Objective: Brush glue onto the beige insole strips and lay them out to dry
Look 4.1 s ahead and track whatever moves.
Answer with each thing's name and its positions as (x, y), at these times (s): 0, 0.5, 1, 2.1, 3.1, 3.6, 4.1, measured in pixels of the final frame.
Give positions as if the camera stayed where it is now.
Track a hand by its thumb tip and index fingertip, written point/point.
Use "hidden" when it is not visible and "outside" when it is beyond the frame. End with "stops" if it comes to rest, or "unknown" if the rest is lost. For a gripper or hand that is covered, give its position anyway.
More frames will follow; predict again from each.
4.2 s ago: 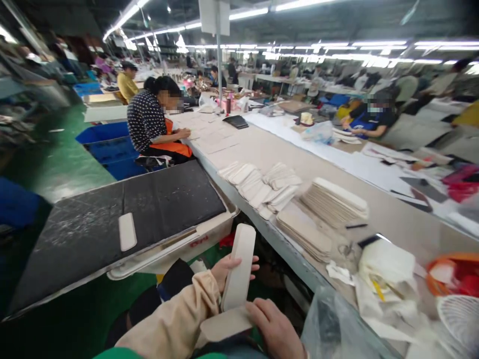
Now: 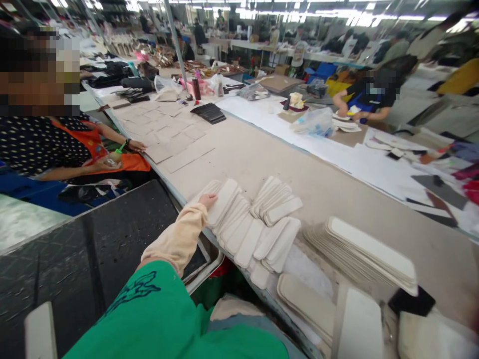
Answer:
cream insole strip: hidden (332, 296) (366, 325) outside outside outside outside

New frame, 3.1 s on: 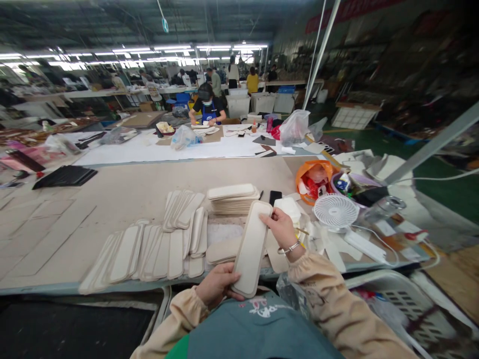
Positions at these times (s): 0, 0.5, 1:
cream insole strip: (251, 249) (258, 260) (235, 275)
left hand: (243, 276)/(248, 274) (250, 288)/(255, 286) (215, 296)/(216, 302)
right hand: (260, 216)/(263, 213) (270, 216)/(270, 220) (256, 238)/(256, 244)

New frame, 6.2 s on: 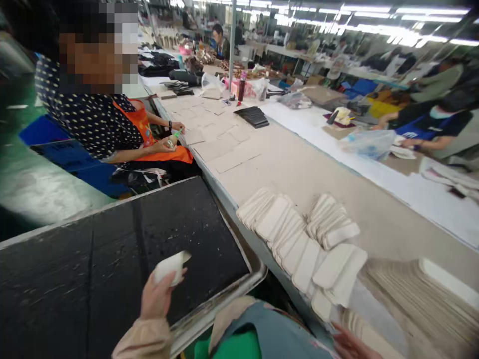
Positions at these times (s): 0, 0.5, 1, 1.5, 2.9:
cream insole strip: (171, 269) (424, 343) outside outside (477, 300)
left hand: (179, 267)/(172, 260) outside/(375, 313) outside outside (434, 257)/(412, 249)
right hand: (335, 332)/(332, 318) outside/(420, 319) outside outside outside

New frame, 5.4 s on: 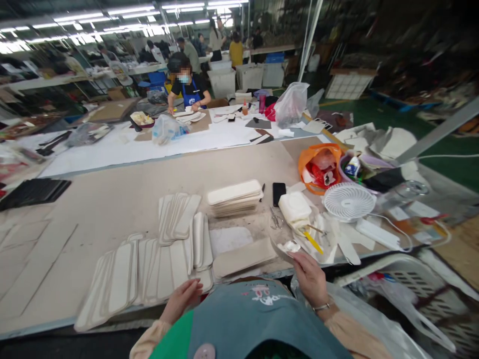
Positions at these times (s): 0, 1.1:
left hand: (202, 273)/(205, 275) (213, 264)/(209, 262)
right hand: (294, 262)/(289, 256) (277, 252)/(273, 248)

